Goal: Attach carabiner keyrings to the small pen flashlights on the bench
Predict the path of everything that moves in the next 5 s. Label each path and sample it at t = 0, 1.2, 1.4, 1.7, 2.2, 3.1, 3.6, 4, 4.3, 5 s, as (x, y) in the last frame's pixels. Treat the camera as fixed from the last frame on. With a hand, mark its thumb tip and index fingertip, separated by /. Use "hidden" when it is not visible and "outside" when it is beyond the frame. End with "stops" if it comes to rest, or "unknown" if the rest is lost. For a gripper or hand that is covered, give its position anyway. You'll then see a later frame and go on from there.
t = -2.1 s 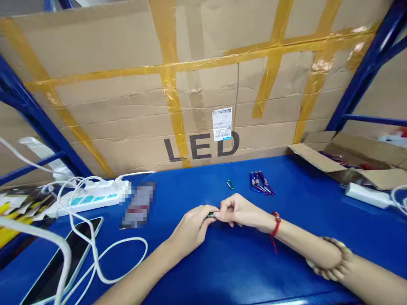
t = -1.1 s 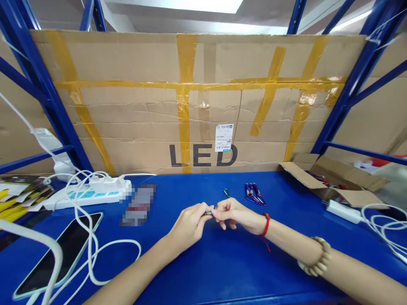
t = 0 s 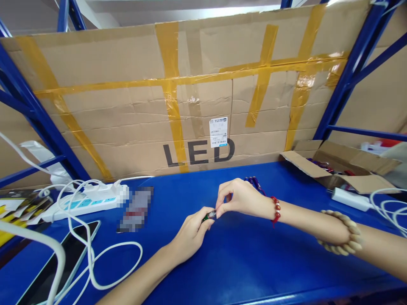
green pen flashlight: (207, 218) (211, 221) (208, 218) (206, 215) (201, 213) (206, 224) (205, 219) (201, 215) (203, 221) (199, 212)
left hand: (211, 217)/(216, 221) (212, 221)/(219, 223) (209, 218)/(218, 218) (207, 215)/(216, 214) (207, 210)/(213, 212) (211, 222)/(210, 230) (210, 218)/(216, 217) (209, 213)/(213, 212) (212, 219)/(213, 222) (206, 209)/(212, 209)
right hand: (212, 216)/(218, 212) (213, 220)/(224, 232) (208, 217)/(221, 229) (206, 211)/(216, 224) (210, 212)/(212, 205) (212, 227)/(217, 224) (210, 221)/(218, 221) (210, 215)/(212, 208) (211, 220)/(216, 216) (213, 198)/(218, 192)

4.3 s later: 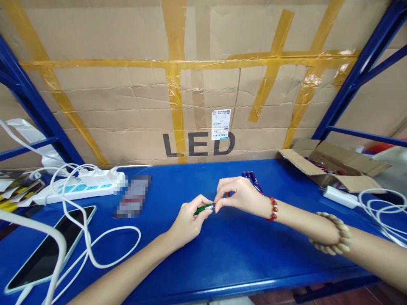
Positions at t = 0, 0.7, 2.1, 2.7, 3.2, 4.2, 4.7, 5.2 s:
green pen flashlight: (202, 209) (197, 201) (197, 200) (193, 198) (196, 201) (203, 205) stops
green carabiner keyring: (223, 181) (223, 181) (212, 198) (208, 196) (206, 190) (214, 211) (207, 215) (205, 210)
left hand: (211, 208)/(211, 211) (204, 198)/(210, 199) (206, 197)/(211, 201) (203, 193)/(206, 201) (205, 196)/(207, 206) (206, 205)/(212, 201) (205, 206)/(214, 208) (210, 203)/(210, 213)
right hand: (210, 209)/(215, 206) (211, 188)/(216, 184) (209, 200)/(202, 195) (211, 199)/(206, 200) (210, 193)/(201, 190) (208, 205)/(204, 198) (204, 206)/(203, 199) (213, 201)/(211, 202)

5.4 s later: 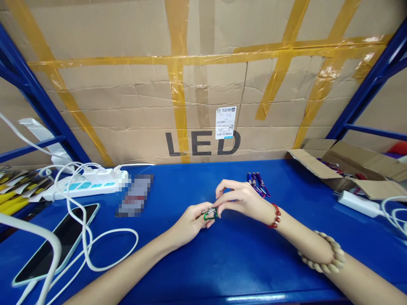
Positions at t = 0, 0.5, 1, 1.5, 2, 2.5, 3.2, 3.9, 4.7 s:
left hand: (217, 212)/(217, 221) (210, 212)/(210, 214) (206, 207)/(211, 199) (208, 211)/(216, 211) (206, 209)/(214, 217) (212, 221)/(208, 208) (201, 191)/(196, 193) (199, 189)/(202, 192) (197, 190)/(202, 192)
right hand: (216, 212)/(213, 209) (208, 212)/(212, 212) (208, 200)/(216, 211) (207, 210)/(217, 213) (203, 204)/(196, 204) (204, 211)/(199, 192) (203, 217)/(195, 212) (206, 214)/(198, 217) (203, 217)/(201, 224)

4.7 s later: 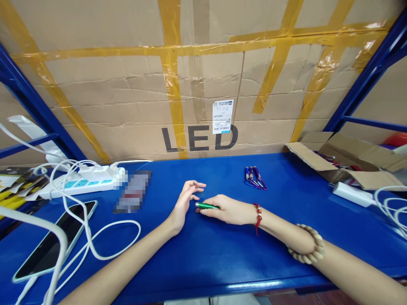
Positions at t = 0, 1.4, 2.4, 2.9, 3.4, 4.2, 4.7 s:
green pen flashlight: (207, 206) (209, 205) (216, 201) (215, 201) (215, 201) (216, 201) hidden
left hand: (194, 185)/(200, 186) (194, 185)/(200, 187) (185, 181)/(201, 180) (186, 181)/(202, 181) (184, 180)/(201, 177) stops
right hand: (200, 211)/(198, 217) (199, 211)/(201, 217) (205, 207)/(219, 213) (205, 207)/(220, 213) (205, 206)/(211, 213) (205, 208)/(215, 215) unknown

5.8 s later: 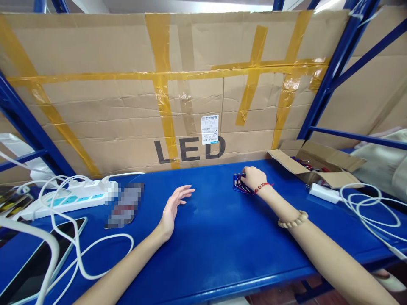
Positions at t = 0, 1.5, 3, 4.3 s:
blue-purple pen flashlight with carabiner: hidden (201, 198) (203, 201) (213, 180)
left hand: (178, 189)/(191, 186) (192, 196)/(192, 206) (177, 190)/(185, 191) (177, 190)/(185, 191)
right hand: (243, 175)/(244, 174) (196, 200)/(191, 199) (196, 205)/(193, 204) (214, 179)/(211, 183)

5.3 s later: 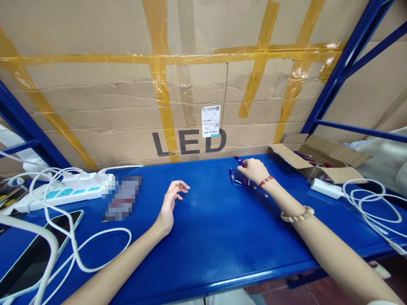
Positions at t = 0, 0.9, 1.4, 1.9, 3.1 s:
blue-purple pen flashlight with carabiner: (245, 180) (208, 189) stops
right hand: (240, 167)/(240, 169) (201, 189)/(194, 191) (199, 193)/(194, 194) (199, 195)/(194, 193) (200, 191)/(193, 188)

